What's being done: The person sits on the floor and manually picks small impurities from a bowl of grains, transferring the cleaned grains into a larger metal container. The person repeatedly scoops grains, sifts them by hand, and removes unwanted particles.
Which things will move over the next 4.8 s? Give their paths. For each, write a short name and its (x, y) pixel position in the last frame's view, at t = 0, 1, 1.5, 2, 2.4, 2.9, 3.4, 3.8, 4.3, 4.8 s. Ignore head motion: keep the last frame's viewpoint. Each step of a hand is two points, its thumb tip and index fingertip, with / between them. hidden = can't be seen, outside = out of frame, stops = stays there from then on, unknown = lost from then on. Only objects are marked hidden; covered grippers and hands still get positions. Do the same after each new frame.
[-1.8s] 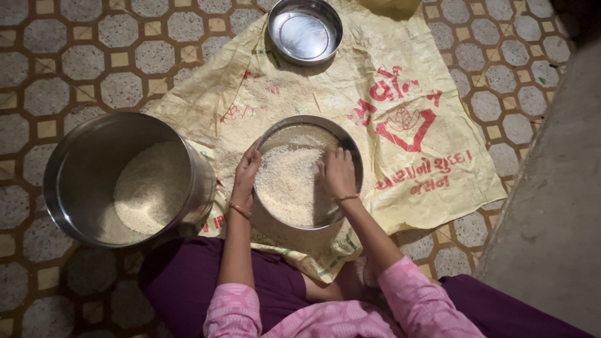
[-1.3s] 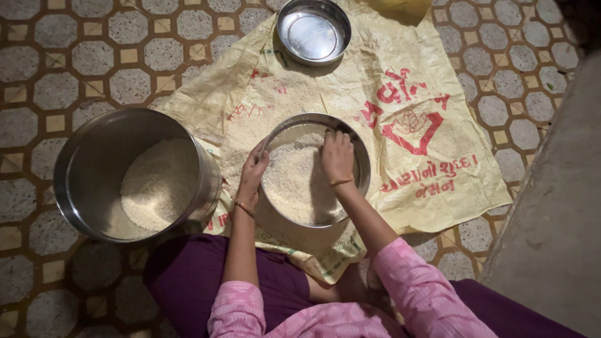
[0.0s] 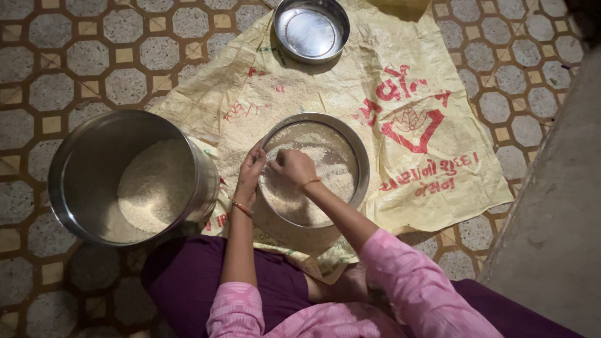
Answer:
round steel sieve with grains: (312, 171) (306, 175) (306, 173) (304, 169) (302, 168) (302, 174) (306, 177) (304, 175) (320, 157) (333, 141)
left hand: (263, 151)/(265, 142) (254, 160)/(257, 148) (253, 169)/(252, 155) (255, 169)/(250, 155) (253, 173)/(250, 159) (259, 192)/(248, 175) (254, 204)/(252, 186) (256, 205)/(253, 187) (248, 206)/(259, 185) (241, 195)/(251, 178)
right hand: (269, 162)/(279, 165) (303, 210)/(306, 206) (317, 217)/(315, 214) (314, 220)/(312, 219) (315, 222)/(313, 220) (315, 189)/(313, 185) (360, 152)/(376, 136) (350, 167)/(352, 159) (372, 153)/(372, 139) (386, 145)/(382, 138)

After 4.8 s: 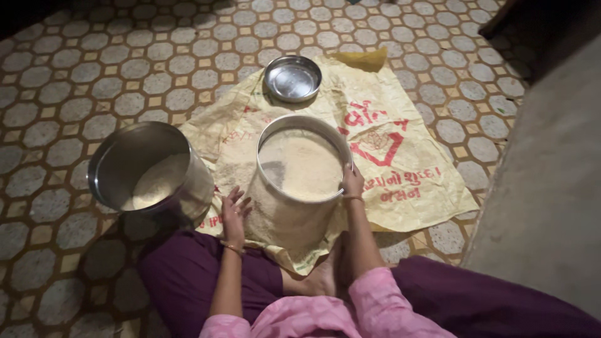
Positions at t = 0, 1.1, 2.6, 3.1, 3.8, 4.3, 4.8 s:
round steel sieve with grains: (304, 160) (303, 180) (303, 198) (296, 198) (296, 207) stops
left hand: (224, 197)/(236, 187) (264, 180)/(268, 172) (261, 207)/(256, 193) (254, 201)/(249, 190) (286, 177)/(285, 166) (297, 208)/(297, 206) (274, 184)/(283, 175)
right hand: (347, 160)/(345, 157) (349, 164)/(346, 162) (339, 174)/(336, 174) (334, 175)/(336, 170) (333, 185)/(332, 176) stops

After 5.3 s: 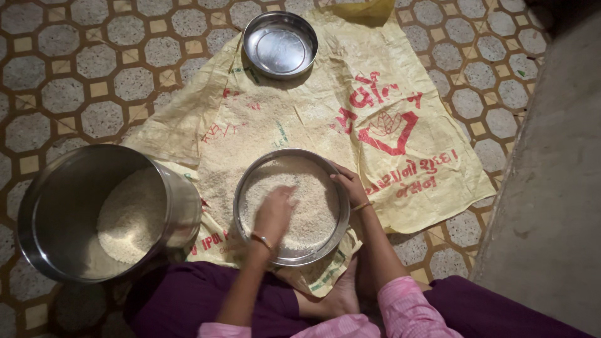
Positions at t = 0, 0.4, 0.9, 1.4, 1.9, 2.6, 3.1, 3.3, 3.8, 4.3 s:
left hand: (299, 201)/(295, 187) (314, 217)/(320, 205) (240, 178)/(243, 162) (247, 175)/(248, 165) (247, 174)/(247, 164) (247, 175)/(247, 164) (244, 174)/(245, 163) (245, 172)/(246, 163) (246, 173)/(246, 162) (248, 175)/(240, 161)
right hand: (333, 177)/(329, 164) (334, 177)/(330, 162) (332, 173)/(328, 160) (314, 182)/(325, 175) (305, 182)/(318, 169) (266, 188)/(260, 184) (271, 192)/(271, 193) (275, 191)/(273, 194) (282, 193)/(272, 191) (288, 199)/(280, 193)

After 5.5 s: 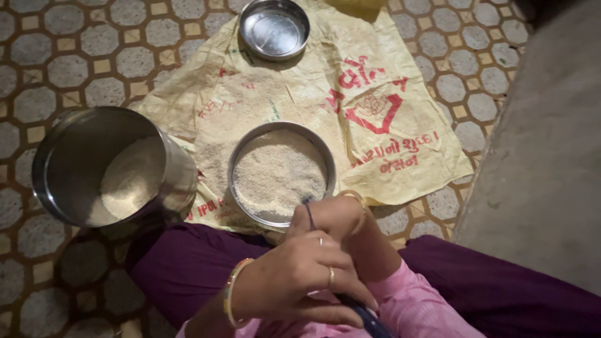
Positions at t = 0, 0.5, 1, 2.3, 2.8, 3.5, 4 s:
left hand: (357, 329)/(361, 305) outside/(373, 316) (353, 329)/(366, 318) (224, 140)/(217, 134) (232, 145)/(232, 137) (234, 143)/(237, 138) (233, 140)/(236, 138)
right hand: (318, 270)/(301, 262) (312, 190)/(307, 206) (323, 193)/(318, 188) (294, 145)/(288, 139) (284, 134)/(281, 128) (237, 183)/(237, 176) (294, 153)/(290, 147)

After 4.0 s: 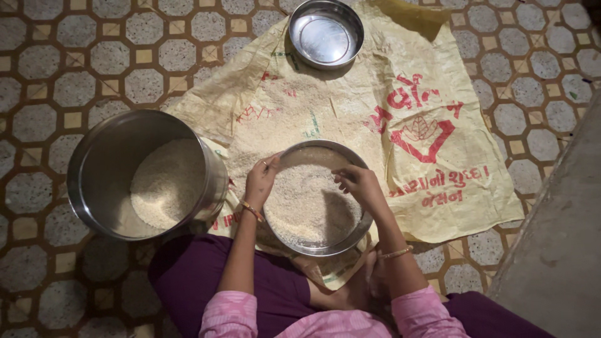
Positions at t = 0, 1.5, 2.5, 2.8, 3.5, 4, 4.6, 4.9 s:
right hand: (339, 180)/(335, 172) (325, 183)/(335, 188) (352, 178)/(346, 164) (341, 181)/(334, 174) (312, 194)/(308, 185) (313, 194)/(309, 186) (300, 194)/(298, 190) (304, 198)/(306, 195)

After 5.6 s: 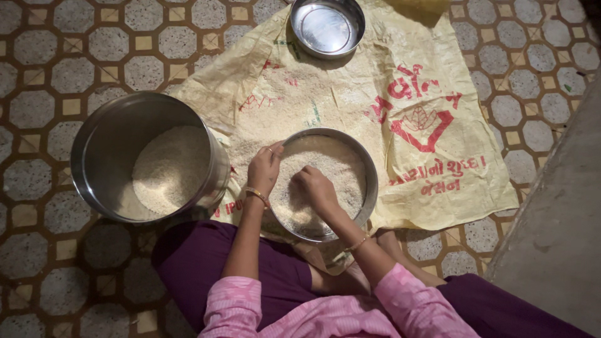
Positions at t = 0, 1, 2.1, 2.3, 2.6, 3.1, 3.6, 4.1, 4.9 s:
right hand: (300, 183)/(295, 177) (309, 179)/(311, 178) (340, 169)/(334, 166) (318, 213)/(313, 211) (301, 207)/(294, 203) (334, 168)/(331, 156) (335, 170)/(328, 163) (335, 170)/(328, 165) (316, 188)/(318, 187)

